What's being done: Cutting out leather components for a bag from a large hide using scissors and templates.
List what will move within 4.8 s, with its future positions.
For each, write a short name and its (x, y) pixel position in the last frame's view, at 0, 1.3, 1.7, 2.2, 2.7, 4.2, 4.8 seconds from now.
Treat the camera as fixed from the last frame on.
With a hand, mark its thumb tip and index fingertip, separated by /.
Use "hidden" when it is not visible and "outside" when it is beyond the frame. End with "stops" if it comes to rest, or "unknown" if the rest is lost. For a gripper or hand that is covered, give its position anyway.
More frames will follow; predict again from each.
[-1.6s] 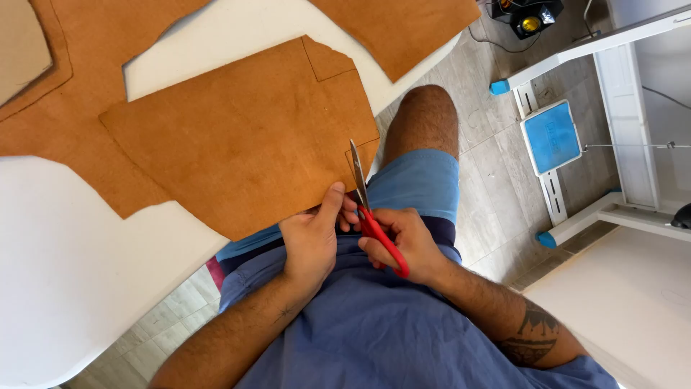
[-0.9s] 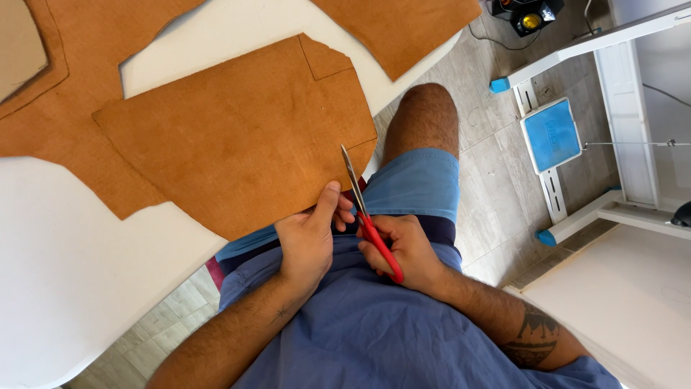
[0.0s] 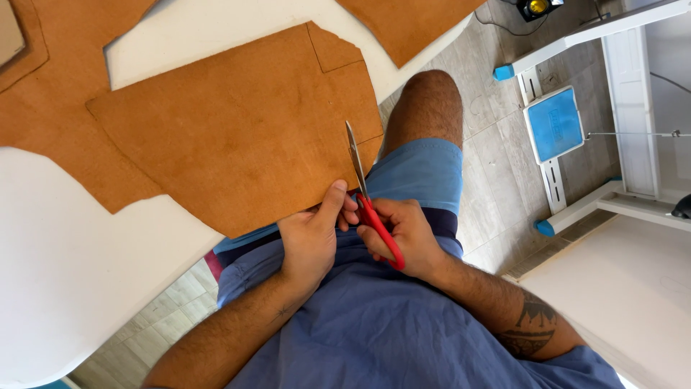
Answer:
red-handled scissors: (365, 201) (363, 199) (381, 228) (397, 233) (379, 223) (367, 218) (365, 223)
tan leather bag panel: (244, 126) (247, 133) (250, 109) (296, 51) (290, 57) outside (266, 8)
left hand: (344, 180)/(352, 203) (344, 189)/(342, 222) (343, 148)/(342, 154) (249, 99)/(256, 124) (285, 131)/(243, 136) (284, 115)/(254, 51) (254, 158)/(273, 129)
right hand: (358, 232)/(360, 233) (353, 228)/(356, 230) (375, 260)/(383, 262) (393, 265)/(381, 244) (379, 257)/(368, 242) (357, 246)/(366, 240) (358, 250)/(351, 223)

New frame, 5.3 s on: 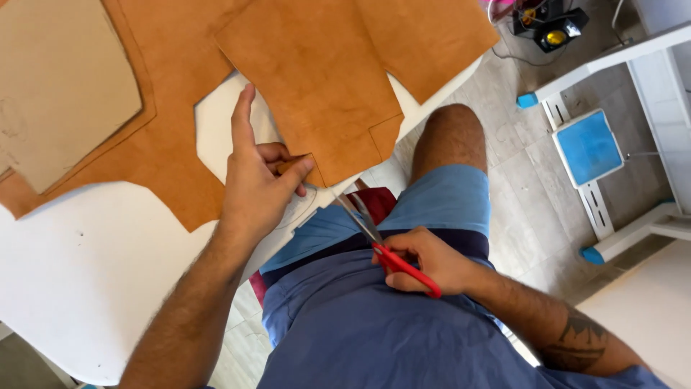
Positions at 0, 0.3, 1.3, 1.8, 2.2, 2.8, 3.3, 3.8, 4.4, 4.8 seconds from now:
red-handled scissors: (379, 247) (369, 240) (352, 216) (353, 219) (353, 222) (351, 217) (352, 216) (351, 216) (347, 209) (346, 209)
tan leather bag panel: (310, 78) (309, 84) (316, 93) (315, 97) (316, 97) (318, 100) stops
left hand: (311, 161)/(248, 85) (311, 163)/(245, 85) (327, 177)/(276, 94) (326, 179)/(286, 95) (329, 176)/(283, 96) (321, 170)/(286, 103) (319, 175)/(291, 107) (321, 174)/(295, 106) (318, 176)/(288, 104) (318, 177)/(289, 103)
right hand: (384, 282)/(376, 269) (375, 274)/(370, 265) (349, 245)/(346, 240) (352, 246)/(351, 247) (352, 251)/(352, 250) (349, 248)/(344, 242) (349, 243)/(350, 243) (346, 248)/(346, 242) (343, 235)/(344, 234) (344, 236)/(344, 236)

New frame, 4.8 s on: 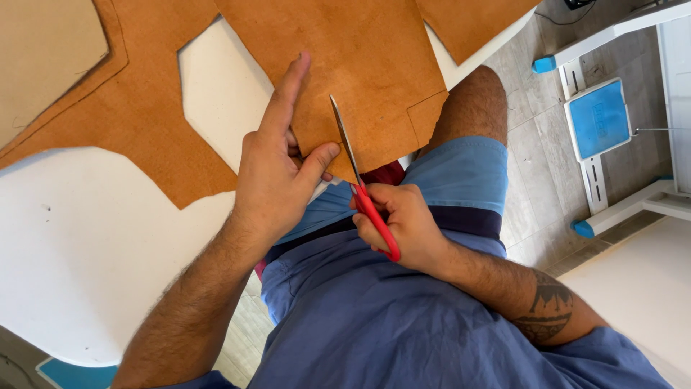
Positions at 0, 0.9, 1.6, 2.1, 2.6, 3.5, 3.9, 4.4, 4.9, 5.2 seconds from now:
red-handled scissors: (360, 187) (388, 229) (441, 206) (437, 202) (422, 197) (421, 199) (421, 199) (420, 203) (419, 194) (416, 190)
tan leather bag panel: (338, 59) (335, 59) (335, 59) (337, 63) (340, 77) (341, 85) (341, 85) (340, 85) (340, 83) (341, 90)
small triangular leather scrap: (327, 159) (43, 54) (82, 98) stops
left hand: (332, 151)/(300, 57) (193, 50)/outside (381, 161)/(416, 159) (376, 144)/(411, 186) (387, 164)/(394, 179) (392, 165)/(397, 186) (392, 166)/(396, 185) (389, 164)/(394, 185) (390, 164)/(394, 187) (392, 169)/(395, 203)
right hand: (355, 217)/(356, 217) (391, 262)/(381, 250) (431, 242)/(428, 238) (430, 238)/(430, 235) (416, 233)/(414, 229) (416, 237)/(415, 235) (416, 234)/(419, 236) (417, 232)/(418, 235) (416, 232)/(414, 227) (413, 225)/(414, 222)

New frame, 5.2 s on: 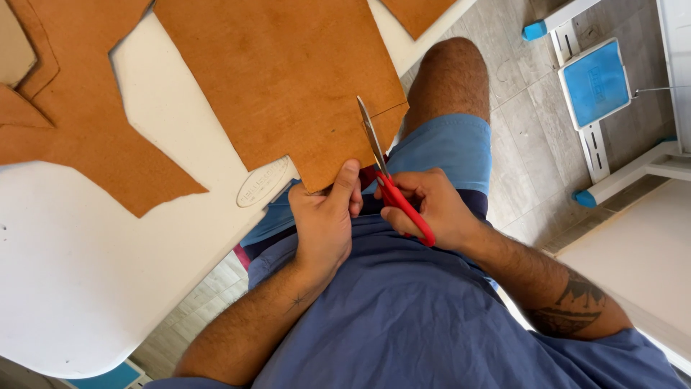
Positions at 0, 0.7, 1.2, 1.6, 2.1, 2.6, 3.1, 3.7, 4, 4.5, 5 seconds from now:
red-handled scissors: (384, 176) (381, 184) (382, 175) (381, 177) (386, 219) (391, 230) (365, 229) (355, 231) (353, 230) (352, 231) (359, 232)
tan leather bag panel: (283, 78) (290, 81) (300, 91) (298, 93) (279, 83) (261, 101) (261, 119) (261, 128) stops
left hand: (355, 156)/(361, 191) (349, 157)/(355, 195) (357, 169)/(360, 207) (355, 169)/(360, 207) (314, 187)/(325, 222) (293, 225)/(303, 243) (306, 216)/(311, 246) (305, 217)/(309, 249) (303, 218)/(309, 251) stops
right hand: (383, 213)/(385, 209) (378, 213)/(379, 211) (373, 203)/(378, 201) (377, 206)/(379, 205) (384, 244)/(389, 241) (399, 255)/(398, 251) (375, 254)/(371, 247) (365, 258)/(364, 250) (365, 257)/(358, 247) (364, 258)/(355, 248) (370, 253)/(361, 243)

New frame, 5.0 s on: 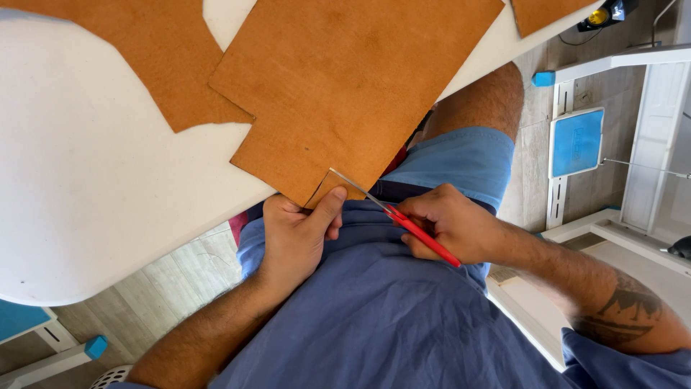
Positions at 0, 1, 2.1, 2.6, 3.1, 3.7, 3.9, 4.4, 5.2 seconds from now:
red-handled scissors: (393, 213) (380, 208) (366, 202) (362, 199) (359, 202) (360, 192) (361, 195) (408, 232) (432, 209)
tan leather bag panel: (345, 78) (351, 76) (349, 82) (350, 82) (346, 84) (356, 59) (356, 59) (356, 59) (354, 102)
small triangular leather scrap: (333, 187) (337, 196) (335, 198) (336, 198) (334, 205) (338, 214) (346, 234) (361, 111) outside
left hand: (344, 188)/(339, 222) (338, 189)/(332, 227) (336, 190)/(331, 229) (338, 191)/(332, 228) (336, 200)/(331, 241) (344, 209)/(336, 251) (349, 231)/(333, 272) (373, 116)/(363, 150) (337, 14)/(324, 9)
right hand: (400, 237)/(392, 225) (390, 237)/(381, 220) (379, 228)/(375, 218) (370, 230)/(363, 216) (371, 233)/(363, 217) (373, 224)/(364, 209) (376, 234)/(371, 220) (414, 267)/(401, 245) (430, 244)/(415, 225)

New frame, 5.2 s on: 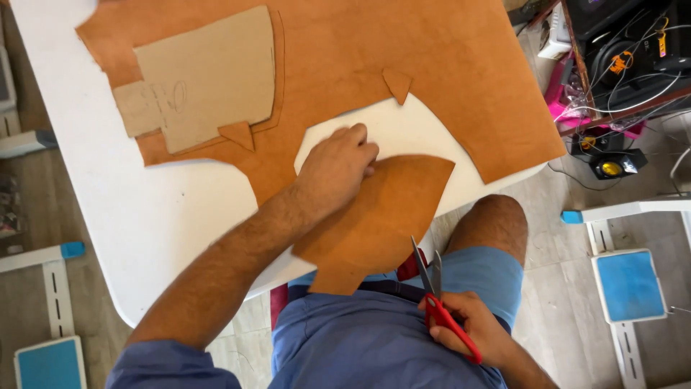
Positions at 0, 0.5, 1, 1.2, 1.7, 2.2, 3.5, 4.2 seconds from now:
red-handled scissors: (432, 299) (437, 306) (436, 286) (426, 292) (437, 296) (431, 299) (434, 299) (450, 302)
tan leather bag panel: (378, 216) outside outside stops
cardboard template: (200, 84) (200, 84) (200, 84) (214, 80) (224, 74) (226, 83) (406, 73) (406, 73)
large tan leather hide: (340, 54) (340, 54) (340, 54) (340, 54) (340, 54) (340, 54) (340, 54) (297, 116)
left hand: (369, 165)/(361, 162) outside (246, 73)/(215, 15) (243, 75)/(199, 13) (290, 87)/(242, 6) (291, 50)/(263, 9) outside (134, 124)/(87, 108)
right hand: (429, 328)/(419, 313) (430, 333)/(422, 319) (427, 312)/(421, 296) (418, 318)/(412, 299) (430, 322)/(420, 302) (421, 325)/(415, 306) (426, 323)/(419, 305) (440, 326)/(433, 324)

